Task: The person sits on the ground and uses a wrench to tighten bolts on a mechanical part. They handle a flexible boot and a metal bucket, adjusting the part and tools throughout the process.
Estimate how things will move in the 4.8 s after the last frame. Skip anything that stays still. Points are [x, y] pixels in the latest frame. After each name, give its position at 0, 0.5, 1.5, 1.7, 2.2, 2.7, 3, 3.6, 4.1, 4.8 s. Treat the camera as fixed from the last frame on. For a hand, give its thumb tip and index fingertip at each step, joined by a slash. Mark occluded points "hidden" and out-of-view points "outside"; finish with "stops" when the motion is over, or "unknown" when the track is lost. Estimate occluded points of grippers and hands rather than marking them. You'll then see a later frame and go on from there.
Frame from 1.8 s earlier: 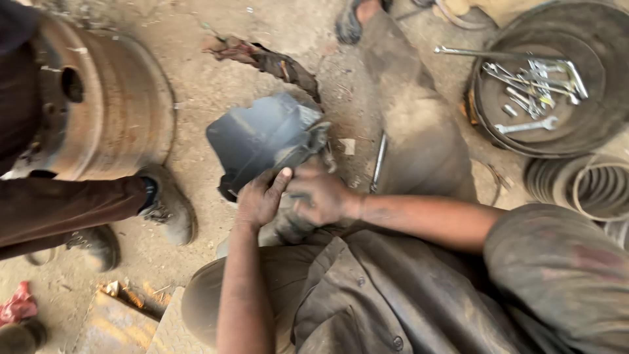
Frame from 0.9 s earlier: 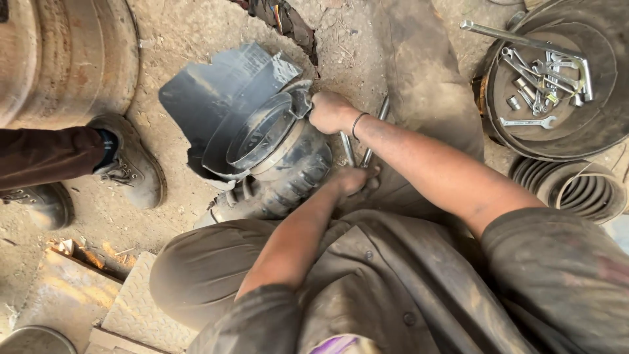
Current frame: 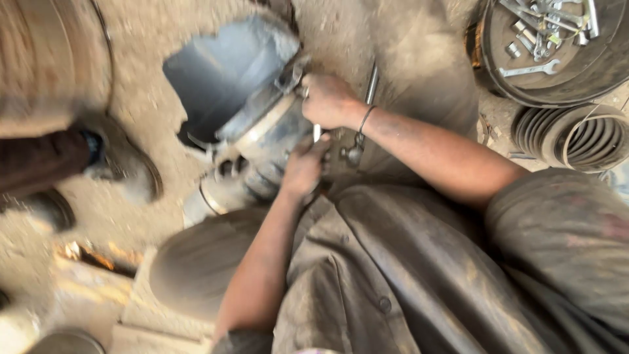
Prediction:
broken black plastic air filter housing with hose: [248, 120] [248, 120] [252, 121] [252, 120] [230, 104] [232, 108] [257, 107] [223, 114] [258, 110] [240, 102]
L-shaped chrome socket wrench: [317, 132] [325, 123] [326, 122] [339, 110] [303, 74] [325, 75] [343, 90] [315, 51] [283, 83] [246, 120]
left hand: [325, 136]/[330, 145] [334, 136]/[331, 134] [265, 77]/[256, 100] [268, 80]/[258, 99] [227, 69]/[220, 90] [306, 84]/[300, 62] [337, 78]/[325, 78] [313, 82]/[303, 86] [351, 116]/[343, 103] [289, 166]/[278, 159]
right hand: [311, 99]/[310, 100] [314, 97]/[312, 98] [305, 149]/[312, 161] [325, 145]/[336, 153] [323, 103]/[321, 100] [337, 106]/[331, 77] [364, 119]/[356, 90] [257, 7]/outside [232, 160]/[236, 149] [246, 114]/[239, 103]

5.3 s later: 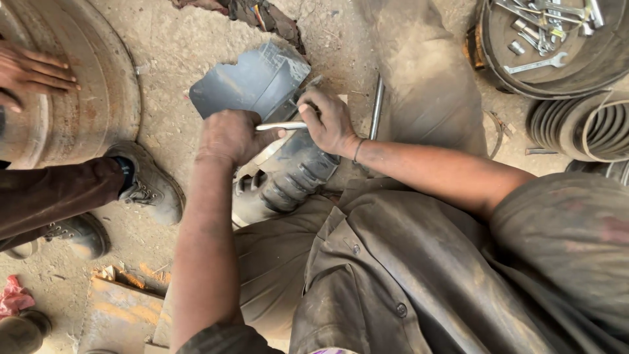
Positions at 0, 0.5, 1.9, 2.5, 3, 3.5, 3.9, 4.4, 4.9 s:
broken black plastic air filter housing with hose: [265, 133] [249, 131] stops
L-shaped chrome socket wrench: [283, 126] [349, 123] [346, 87] [326, 110] [308, 129] [312, 138] [349, 130] [355, 127] [347, 126]
left hand: [289, 135]/[255, 134] [385, 145]/[389, 135] [343, 102]/[323, 97] [337, 92]/[330, 96] [378, 178]/[374, 161] [312, 157]/[291, 160] [377, 141]/[376, 151] [348, 110]/[348, 107] [314, 82]/[320, 93]
right hand: [303, 105]/[304, 105] [291, 100]/[288, 96] [355, 72]/[364, 70] [209, 124]/[216, 118] [245, 166]/[242, 158] [326, 109]/[327, 121] [318, 96]/[319, 97] [325, 87]/[329, 85] [364, 121]/[358, 134]

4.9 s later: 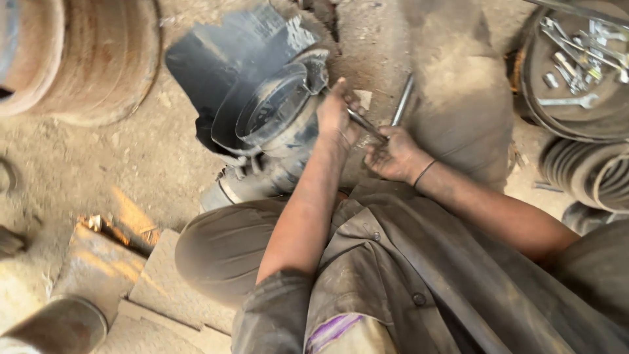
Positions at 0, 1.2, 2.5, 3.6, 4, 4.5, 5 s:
L-shaped chrome socket wrench: [366, 126] [342, 137] [359, 115] [364, 95] [378, 91] [334, 115] [329, 112]
left hand: [343, 75]/[346, 87] [370, 123]/[370, 132] [391, 165]/[388, 155] [337, 75]/[353, 80] [353, 72]/[369, 89] [341, 84]/[362, 94] [341, 110]/[354, 115]
right hand: [383, 124]/[374, 136] [300, 165]/[302, 164] [342, 107]/[341, 82] [380, 84]/[373, 91] [362, 82]/[354, 91] [281, 137]/[283, 131] [289, 157]/[298, 147]

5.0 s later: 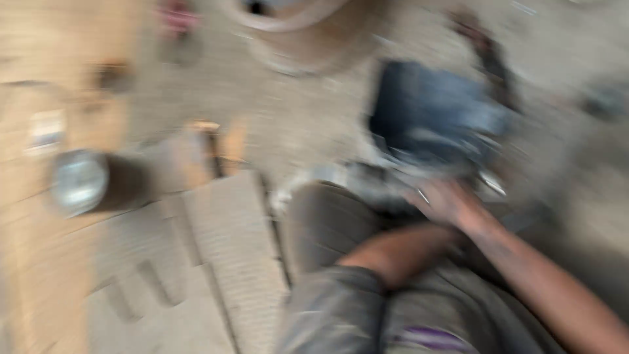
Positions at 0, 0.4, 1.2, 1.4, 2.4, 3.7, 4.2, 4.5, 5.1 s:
L-shaped chrome socket wrench: [472, 187] [524, 208] [545, 195] [549, 195] [543, 187] [491, 218] [517, 194] [525, 197] [515, 193]
left hand: [473, 192]/[479, 205] [483, 203]/[490, 210] [503, 180]/[503, 194] [501, 182]/[501, 193] [502, 174]/[503, 189] [468, 195]/[500, 206] [484, 183]/[486, 194] [487, 175]/[485, 191] [494, 176]/[489, 192]
right hand: [409, 195]/[417, 192] [615, 150]/[587, 169] [623, 165]/[611, 170] outside/[616, 165] [598, 157]/[588, 159] [428, 216]/[444, 219] unknown

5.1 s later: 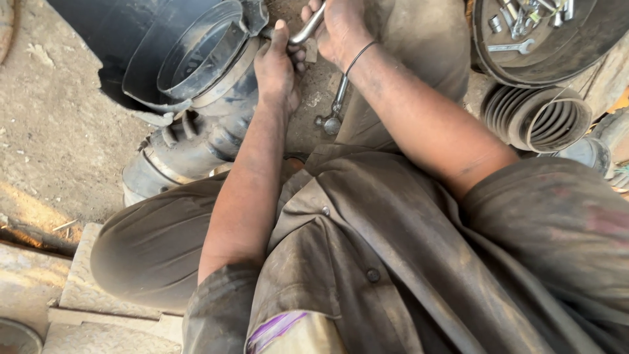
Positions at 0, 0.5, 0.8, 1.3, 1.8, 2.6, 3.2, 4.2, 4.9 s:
broken black plastic air filter housing with hose: [192, 69] [192, 69] [192, 69] [192, 69] [192, 69] [192, 69] [192, 69] [119, 37] [106, 39]
L-shaped chrome socket wrench: [311, 26] [299, 21] [224, 64] [280, 69] [301, 59] outside [290, 40] [242, 43] [256, 39]
left hand: [280, 24]/[291, 45] [279, 31]/[294, 44] [270, 42]/[282, 41] [334, 122]/[340, 118] [304, 82]/[292, 66] [310, 23]/[295, 7] [343, 57]/[344, 35] outside outside
right hand: outside [269, 15]/[273, 25] [237, 74]/[221, 54] [240, 149]/[245, 127] [306, 118]/[309, 110] outside [268, 126]/[275, 110] [275, 61]/[279, 74] [262, 78]/[275, 81]

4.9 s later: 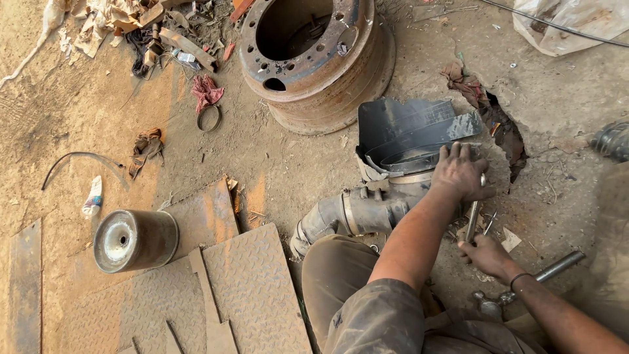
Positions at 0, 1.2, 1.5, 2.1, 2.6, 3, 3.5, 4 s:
broken black plastic air filter housing with hose: [411, 169] [424, 177] [426, 181] [424, 176] stops
L-shaped chrome socket wrench: [474, 216] [490, 229] [494, 232] [490, 236] [531, 190] [489, 237] [496, 237] hidden
left hand: [497, 194]/[486, 165] [470, 185]/[472, 170] [469, 194]/[458, 189] [463, 189]/[458, 183] [456, 191]/[454, 188] [451, 192]/[453, 196] [456, 192]/[457, 197] [456, 192]/[457, 195]
right hand: [458, 241]/[464, 250] [439, 182]/[445, 184] [440, 277]/[448, 270] [477, 241]/[455, 253] [533, 164]/[534, 161] [452, 273]/[455, 259] [481, 246]/[471, 251] [460, 164]/[467, 161]

